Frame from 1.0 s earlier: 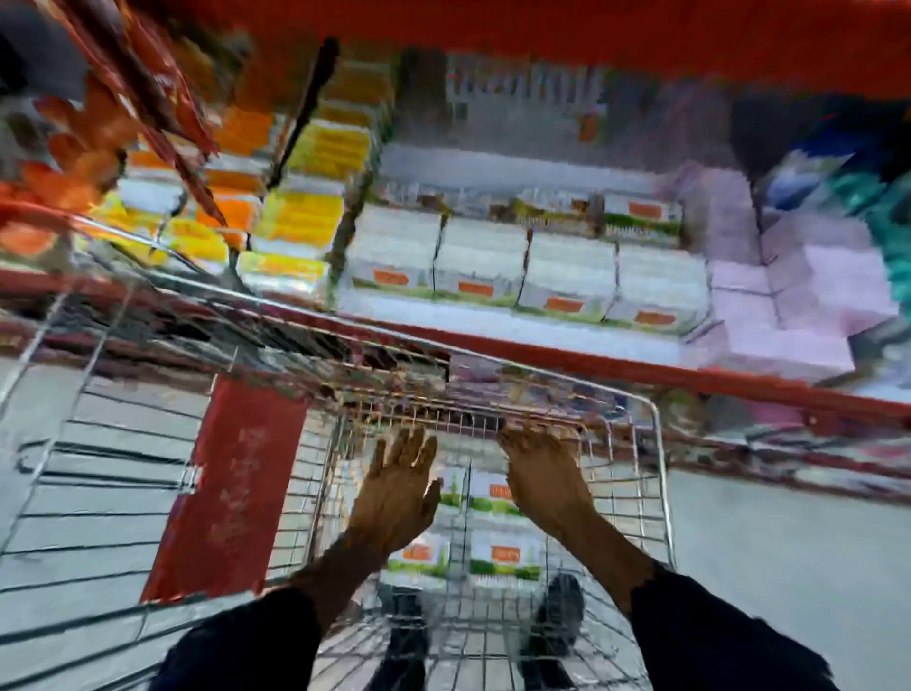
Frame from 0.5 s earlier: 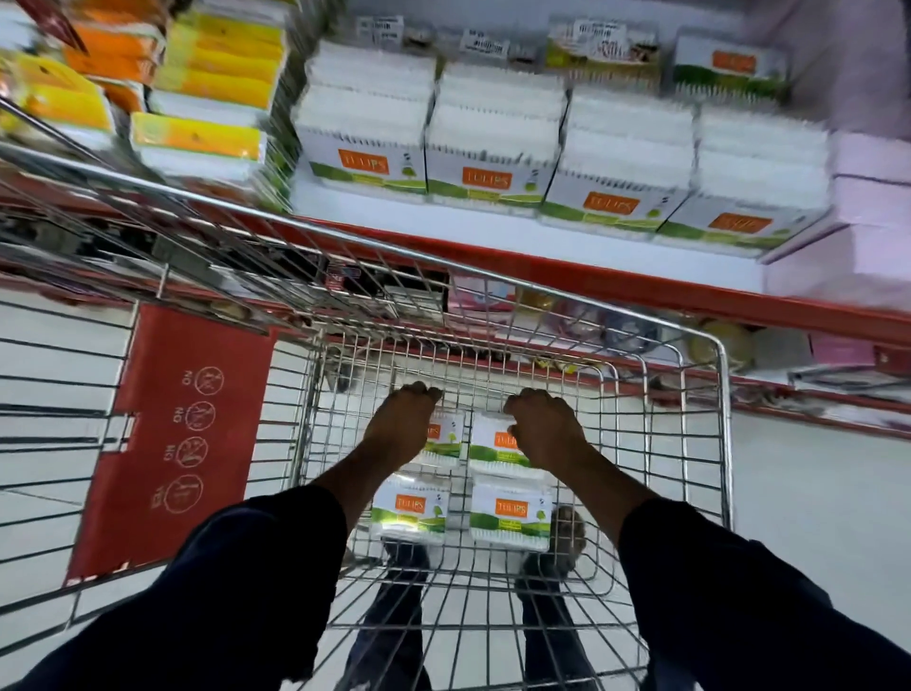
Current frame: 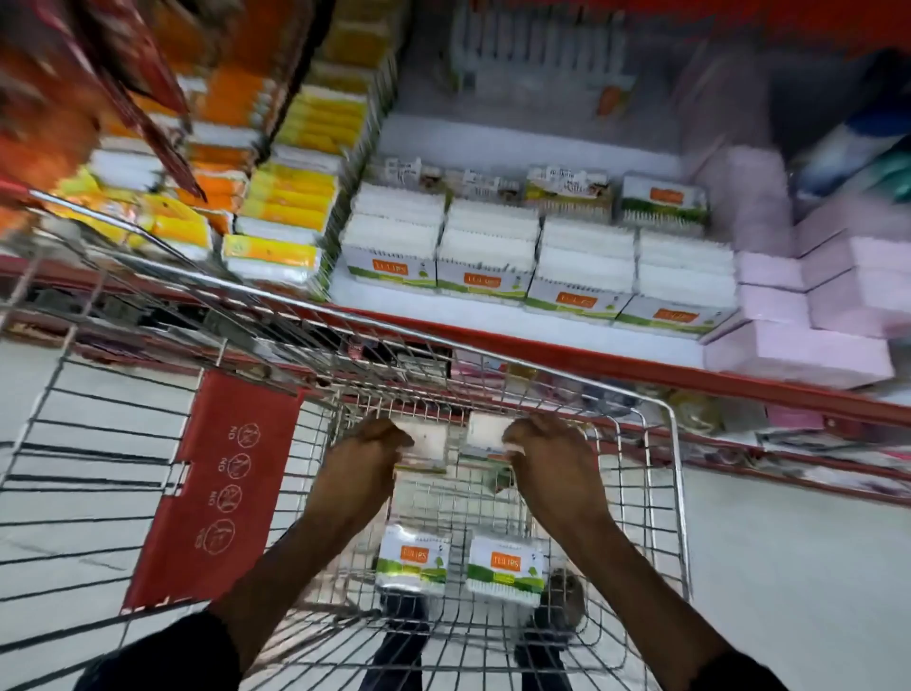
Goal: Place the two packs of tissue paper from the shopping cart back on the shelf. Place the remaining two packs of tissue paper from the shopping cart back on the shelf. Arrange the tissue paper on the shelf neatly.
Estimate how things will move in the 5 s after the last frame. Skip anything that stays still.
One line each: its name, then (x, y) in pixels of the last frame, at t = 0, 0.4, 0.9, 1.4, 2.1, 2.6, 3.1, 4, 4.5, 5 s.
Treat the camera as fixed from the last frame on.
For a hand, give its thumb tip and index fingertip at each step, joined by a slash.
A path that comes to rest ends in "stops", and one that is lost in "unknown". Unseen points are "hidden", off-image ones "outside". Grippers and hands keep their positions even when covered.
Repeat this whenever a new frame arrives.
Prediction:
white and green Tulips pack: (417, 443) (367, 305) (384, 277) (388, 284) (379, 281) stops
white and green Tulips pack: (495, 436) (507, 303) (472, 285) (469, 292) (479, 296) stops
white and green Tulips pack: (413, 560) (413, 560) (413, 560) (413, 560) (413, 560) (414, 570) (446, 459) (629, 303) (604, 310) (602, 311)
white and green Tulips pack: (505, 568) (505, 568) (505, 568) (505, 568) (505, 568) (498, 574) (546, 440) (713, 322) (684, 330) (684, 329)
left hand: (385, 462)/(409, 446) (333, 327)/(356, 306) (356, 286)/(379, 267) (360, 292)/(384, 271) (419, 526)/(434, 494) (385, 558)/(407, 555) (410, 491)/(441, 472) (601, 320)/(626, 302) (575, 334)/(602, 313) (578, 323)/(607, 309)
right hand: (524, 467)/(504, 447) (535, 338)/(530, 316) (495, 304)/(483, 285) (491, 306)/(476, 286) (510, 515)/(501, 494) (506, 549)/(501, 534) (572, 493)/(562, 457) (733, 350)/(720, 322) (702, 367)/(691, 332) (685, 345)/(671, 327)

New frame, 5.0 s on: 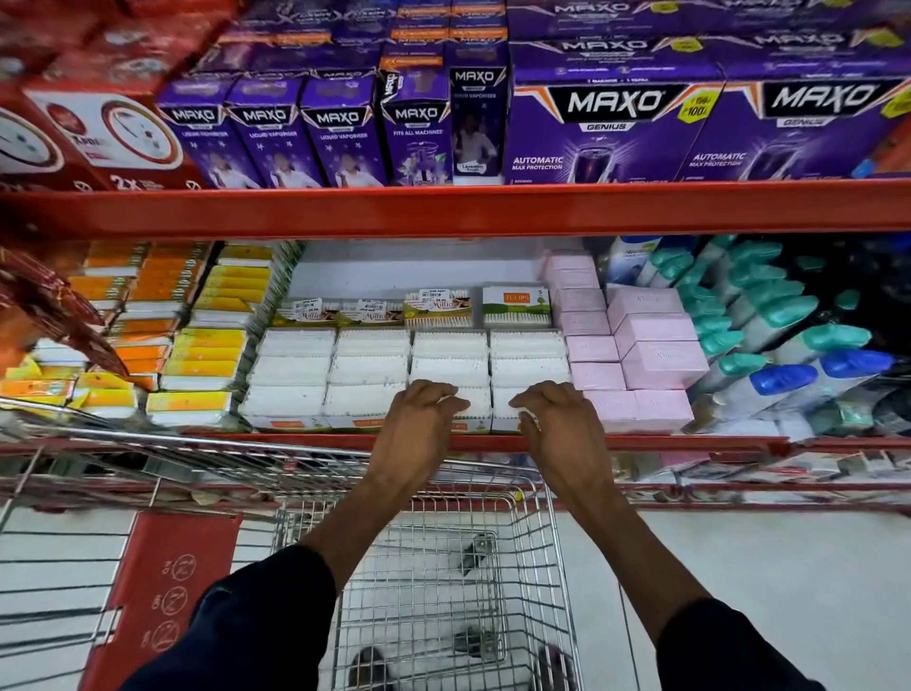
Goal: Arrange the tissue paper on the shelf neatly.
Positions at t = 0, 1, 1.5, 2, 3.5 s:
left hand: (441, 418)/(464, 402) (349, 415)/(364, 401) (347, 416)/(365, 399) (270, 425)/(282, 400) (400, 457)/(388, 397)
right hand: (529, 421)/(515, 409) (453, 413)/(433, 405) (454, 416)/(433, 405) (366, 416)/(347, 397) (448, 445)/(464, 388)

